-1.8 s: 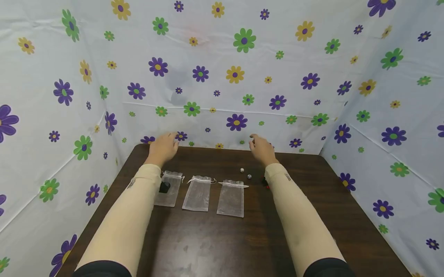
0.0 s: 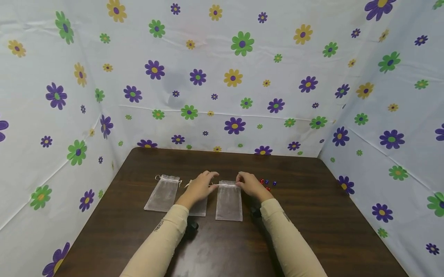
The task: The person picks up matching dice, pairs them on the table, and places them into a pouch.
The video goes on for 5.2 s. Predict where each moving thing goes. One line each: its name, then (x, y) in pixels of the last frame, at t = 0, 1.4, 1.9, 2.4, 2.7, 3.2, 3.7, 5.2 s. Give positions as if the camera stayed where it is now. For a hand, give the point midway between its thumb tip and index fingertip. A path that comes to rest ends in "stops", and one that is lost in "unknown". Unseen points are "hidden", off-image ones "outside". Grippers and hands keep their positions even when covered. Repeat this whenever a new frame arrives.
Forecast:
sheer white drawstring pouch: (229, 201) (224, 174) (228, 183) (226, 190) (225, 192) stops
left hand: (217, 181) (218, 174) (220, 188) (220, 192) (219, 195) (220, 196) (220, 196) (216, 198)
right hand: (236, 185) (233, 173) (236, 185) (233, 193) (233, 195) (242, 185) (249, 179) (240, 181)

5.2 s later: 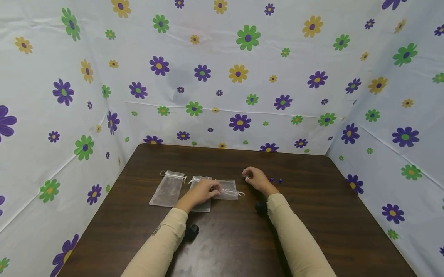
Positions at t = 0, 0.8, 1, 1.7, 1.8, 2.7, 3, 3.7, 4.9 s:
small white die: hidden hidden (245, 171) (245, 171) (245, 171) (249, 176) (249, 180) (248, 182) hidden
right hand: (245, 179) (245, 177) (247, 172) (243, 170) (243, 170) (249, 176) (248, 180) (247, 181) (243, 181)

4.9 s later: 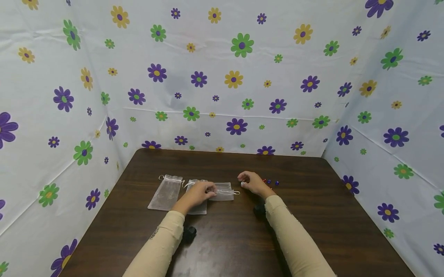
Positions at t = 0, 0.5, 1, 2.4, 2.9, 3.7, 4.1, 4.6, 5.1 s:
small white die: (242, 183) (242, 184) (241, 181) (228, 177) (227, 200) stops
right hand: (240, 183) (240, 183) (239, 181) (227, 177) (225, 180) (240, 177) (244, 180) (243, 183) (243, 183)

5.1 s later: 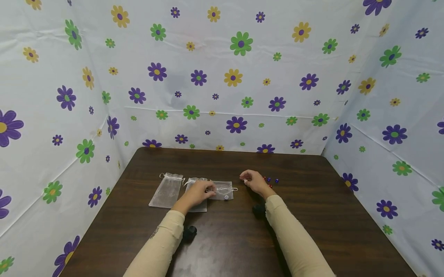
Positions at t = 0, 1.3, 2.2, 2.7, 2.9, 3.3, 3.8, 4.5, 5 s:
small white die: (246, 181) (244, 181) (229, 173) (224, 174) (223, 176) (222, 184) (223, 196) (222, 197) (223, 192)
right hand: (243, 181) (242, 181) (226, 172) (221, 174) (221, 176) (220, 178) (224, 181) (226, 194) (226, 187)

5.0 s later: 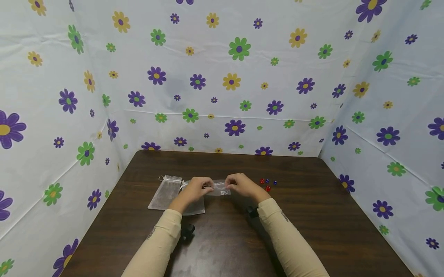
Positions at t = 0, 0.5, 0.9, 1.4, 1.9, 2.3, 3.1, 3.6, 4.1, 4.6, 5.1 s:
sheer white drawstring pouch: (219, 188) (219, 184) (217, 184) (218, 185) (219, 182) (219, 179) (220, 175) stops
sheer white drawstring pouch: (195, 204) (195, 204) (195, 204) (195, 204) (195, 204) (195, 204) (195, 204) (195, 204) (195, 204) (195, 204) (189, 193)
left hand: (213, 191) (214, 186) (212, 182) (212, 176) (210, 173) (209, 174) (206, 174) (200, 172) (191, 173) (181, 180) (178, 192)
right hand: (225, 189) (227, 184) (226, 180) (229, 176) (230, 174) (233, 174) (237, 173) (235, 173) (228, 173) (208, 179) (201, 198)

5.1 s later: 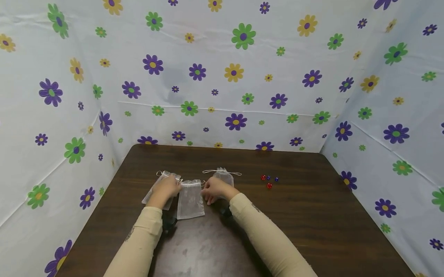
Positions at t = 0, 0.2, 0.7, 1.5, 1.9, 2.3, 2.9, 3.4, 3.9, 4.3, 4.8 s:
sheer white drawstring pouch: (191, 199) (191, 200) (190, 197) (192, 181) (195, 176) (194, 181) stops
left hand: (177, 191) (180, 193) (181, 188) (183, 173) (182, 177) (182, 183) (183, 189) (187, 178) (190, 182) stops
right hand: (201, 197) (200, 199) (201, 199) (197, 184) (203, 177) (203, 184) (203, 190) stops

